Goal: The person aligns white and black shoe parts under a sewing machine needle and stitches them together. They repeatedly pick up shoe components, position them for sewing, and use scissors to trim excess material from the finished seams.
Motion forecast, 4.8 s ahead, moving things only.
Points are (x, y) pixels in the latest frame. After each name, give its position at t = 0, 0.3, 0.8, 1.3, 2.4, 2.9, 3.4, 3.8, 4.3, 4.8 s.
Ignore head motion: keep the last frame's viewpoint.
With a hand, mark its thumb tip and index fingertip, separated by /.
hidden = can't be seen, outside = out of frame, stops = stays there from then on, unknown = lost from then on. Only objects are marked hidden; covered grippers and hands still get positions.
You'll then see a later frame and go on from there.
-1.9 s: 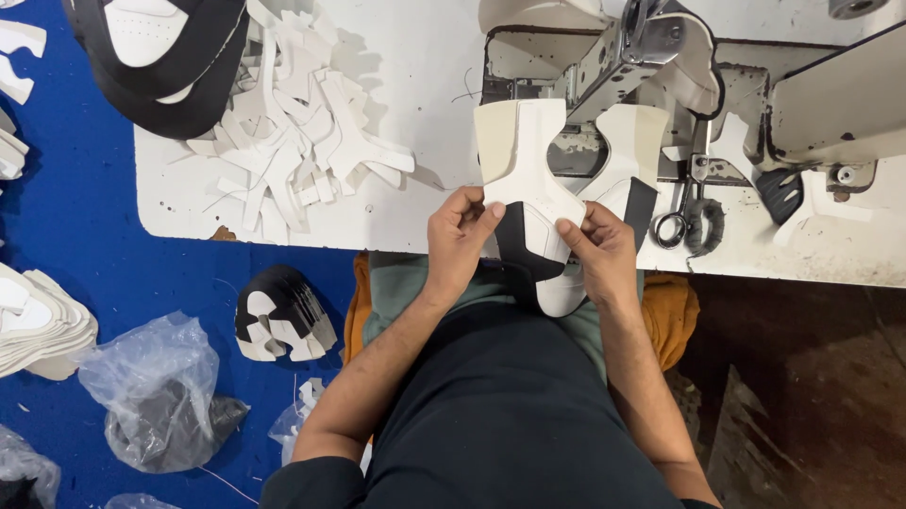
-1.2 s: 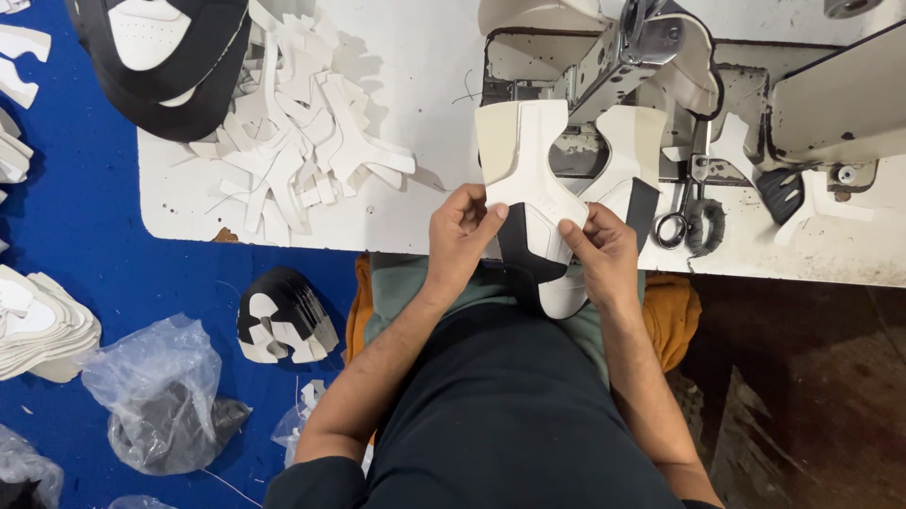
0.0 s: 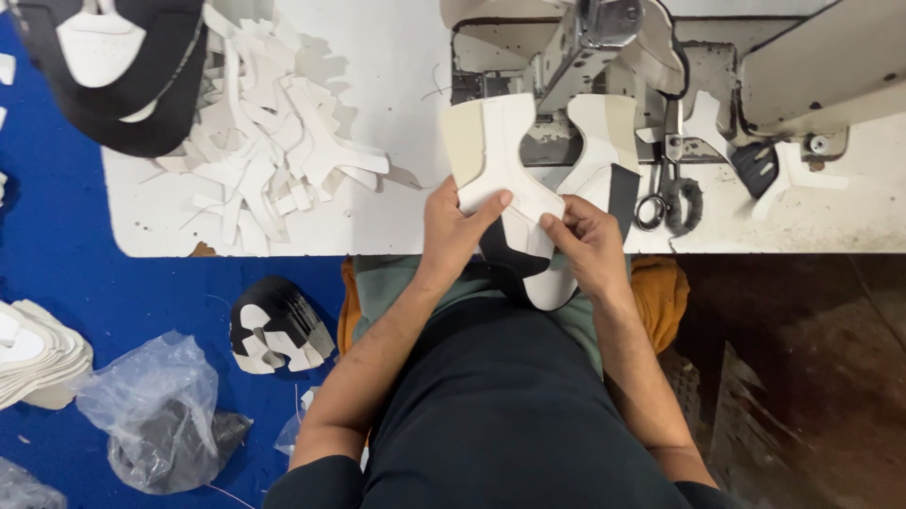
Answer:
black and white shoe upper: (541, 230) (541, 227) (539, 230) (538, 231) (537, 228) (538, 236) (543, 238) (545, 240) (572, 221) (590, 185)
white Y-shaped overlay piece: (504, 173) (509, 173) (499, 173) (502, 172) (511, 174) (505, 182) (517, 200) (520, 201) (555, 176) (580, 121)
left hand: (505, 193)/(498, 177) (502, 194)/(498, 173) (516, 203)/(496, 175) (517, 203)/(498, 176) (513, 203)/(503, 182) (507, 209)/(496, 187) (503, 178)/(497, 151) (505, 170)/(501, 156) (545, 126)/(542, 113) (573, 44)/(578, 28)
right hand: (545, 218)/(538, 210) (547, 217)/(542, 210) (552, 214)/(540, 206) (540, 221)/(534, 214) (546, 221)/(543, 211) (543, 234)/(537, 216) (553, 240)/(549, 225) (554, 246)/(552, 232) (581, 231)/(582, 219) (608, 181)/(606, 170)

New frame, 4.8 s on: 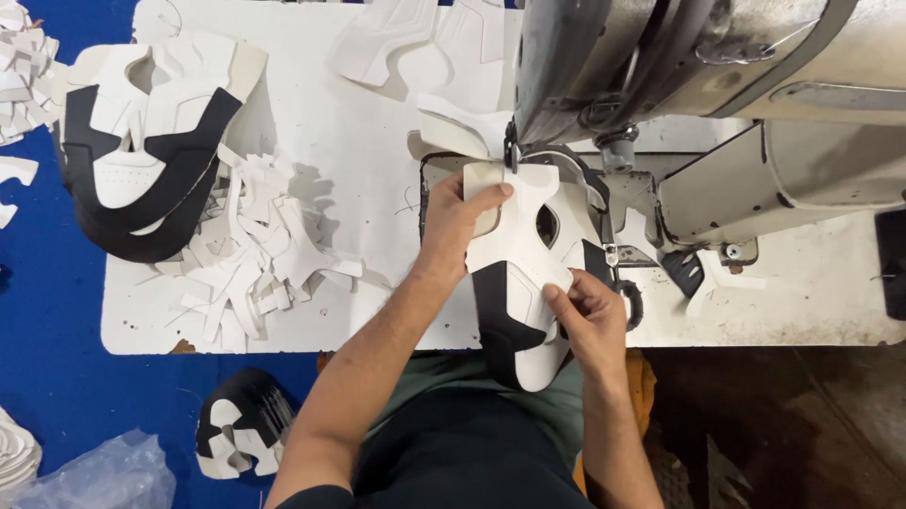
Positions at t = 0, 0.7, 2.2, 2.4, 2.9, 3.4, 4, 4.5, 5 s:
black and white shoe upper: (531, 290) (529, 261) (478, 248) (472, 234) (469, 222) (520, 217) (527, 214) stops
white Y-shaped overlay piece: (518, 240) (514, 210) (512, 180) (514, 173) (503, 152) (466, 137) (460, 139) (456, 203) (456, 203)
black and white shoe upper: (573, 170) (573, 170) (573, 170) (573, 170) (573, 170) (573, 170) (573, 170) (573, 170) (453, 91)
black-handled scissors: (619, 283) (619, 283) (619, 283) (619, 283) (619, 283) (619, 283) (619, 283) (619, 283) (599, 317)
left hand: (505, 188)/(509, 177) (490, 199)/(494, 184) (501, 184)/(484, 158) (499, 171)/(486, 146) (497, 150)/(485, 127) (479, 189)/(466, 168) (484, 188)/(468, 171) (435, 199)/(423, 181) (384, 98)/(405, 121)
right hand: (546, 287)/(545, 277) (544, 251)/(542, 246) (513, 200)/(499, 207) (511, 191)/(498, 205) (508, 168)/(489, 206) (818, 184)/(866, 161) (820, 223)/(898, 182) (813, 238)/(888, 187) (596, 310)/(620, 281)

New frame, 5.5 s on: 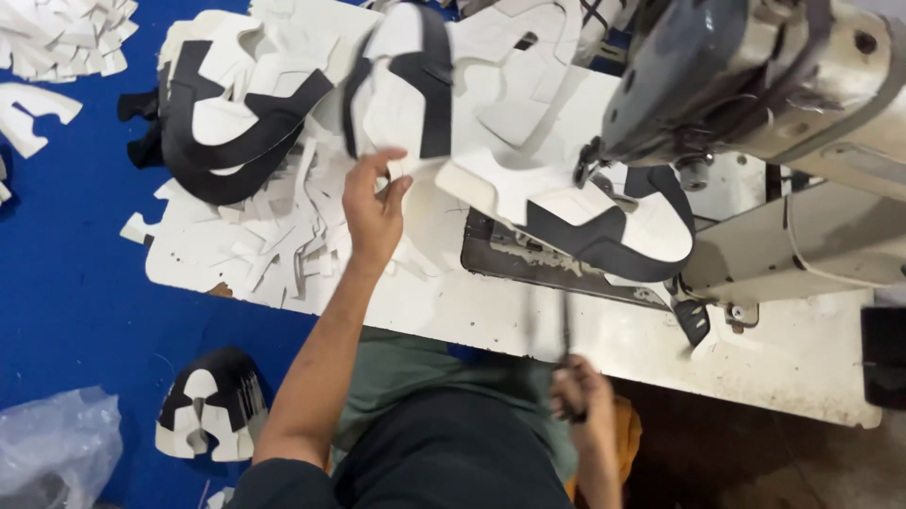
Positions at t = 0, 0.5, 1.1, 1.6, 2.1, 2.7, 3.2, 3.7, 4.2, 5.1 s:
black and white shoe upper: (580, 212) (580, 212) (580, 212) (576, 194) (558, 180) (571, 176) (568, 177) (577, 179) (600, 183) (591, 175)
white Y-shaped overlay piece: (517, 184) (517, 184) (517, 184) (557, 204) (557, 199) (564, 190) (563, 191) (555, 187) (552, 162) (548, 155)
black and white shoe upper: (401, 96) (379, 116) (498, 39) hidden hidden hidden hidden hidden hidden hidden
black-handled scissors: (566, 353) (456, 262) (550, 270) stops
left hand: (413, 174)/(401, 152) (395, 207)/(389, 210) (537, 148)/(529, 103) (552, 230)/(545, 186) (562, 226)/(550, 185) (568, 200)/(556, 161) (566, 198)/(558, 158) (561, 169)/(561, 140) (574, 193)/(571, 181) (563, 175)/(562, 189)
right hand: (557, 372)/(561, 363) (442, 283)/(464, 269) (566, 295)/(581, 276) (591, 226)/(603, 193) (595, 211)/(598, 181) (606, 184)/(604, 164) (597, 183)/(598, 167) (600, 181)/(603, 170) (598, 199)/(618, 175) (600, 195)/(616, 169)

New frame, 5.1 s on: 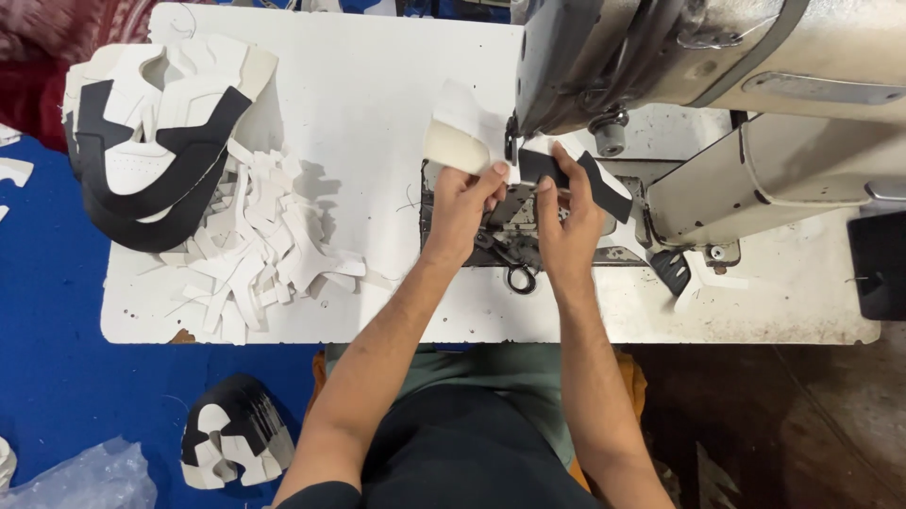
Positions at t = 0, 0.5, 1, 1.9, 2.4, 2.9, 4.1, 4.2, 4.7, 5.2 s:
black and white shoe upper: (531, 158) (527, 149) (563, 171) stops
white Y-shaped overlay piece: (488, 141) (481, 109) hidden hidden hidden hidden hidden hidden hidden hidden
black and white shoe upper: (149, 130) (149, 130) (149, 130) (350, 221) (504, 272) (505, 276) (504, 298) (505, 299) (511, 304) (503, 305)
white Y-shaped overlay piece: hidden hidden hidden hidden hidden hidden (418, 287) (466, 275) (473, 263) (471, 265)
left hand: (502, 163)/(505, 178) (498, 142)/(497, 160) (338, 160)/(313, 144) (298, 258)/(274, 231) (467, 311)/(457, 275) (394, 294)/(377, 274) (404, 289)/(396, 283) (436, 285)/(429, 279) (462, 276)/(448, 257) (463, 298)/(453, 281)
right hand: (545, 178)/(557, 146) (807, 186)/(857, 182) (699, 288)/(696, 277) (503, 342)/(491, 325) (553, 301)/(561, 270) (488, 298)/(496, 274) (516, 300)/(500, 293) (521, 296)/(502, 291) (509, 300)/(499, 295) (508, 301)/(498, 294)

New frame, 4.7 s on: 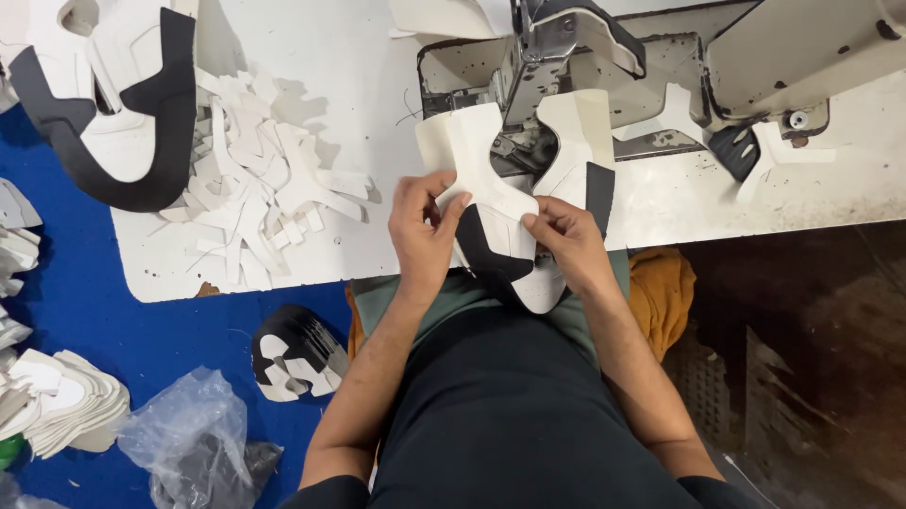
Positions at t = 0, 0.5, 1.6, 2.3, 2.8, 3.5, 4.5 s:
white Y-shaped overlay piece: (478, 177) (476, 180) (480, 181) (481, 182) (474, 184) (483, 191) (506, 194)
left hand: (465, 196)/(445, 176) (469, 222)/(457, 202) (455, 211)/(455, 215) (456, 212)/(458, 214) (451, 216)/(447, 226) (457, 214)/(452, 207) (486, 146)/(483, 146)
right hand: (526, 216)/(515, 210) (525, 216)/(513, 209) (522, 219)/(517, 213) (522, 222)/(517, 214) (530, 215)/(514, 215) (523, 225)/(520, 218) (544, 230)/(544, 225)

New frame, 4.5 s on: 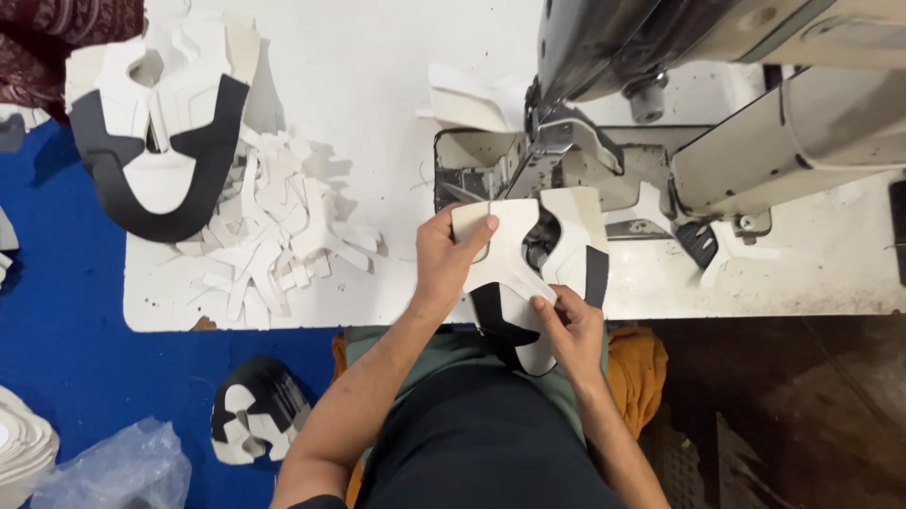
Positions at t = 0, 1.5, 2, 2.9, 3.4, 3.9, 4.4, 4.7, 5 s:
black and white shoe upper: (532, 293) (545, 225) (530, 210) (508, 215) (486, 198) (514, 187) (547, 176) (545, 171) (557, 168)
white Y-shaped overlay piece: (507, 260) (535, 165) (538, 149) (537, 143) (515, 116) (499, 76) (468, 107) (469, 106) (476, 104)
left hand: (495, 219)/(491, 218) (508, 148)/(509, 141) (510, 117)/(511, 107) (521, 157)/(496, 132) (508, 126)/(489, 104) (494, 114)/(468, 99) (491, 163)/(483, 158) (489, 161)/(483, 154) (431, 147)/(427, 136)
right hand: (537, 296)/(537, 292) (563, 204)/(558, 200) (555, 183)/(549, 187) (538, 178)/(523, 194) (523, 151)/(512, 180) (569, 142)/(555, 153) (848, 168)/(900, 129) (818, 192)/(866, 143) (829, 196)/(893, 148)

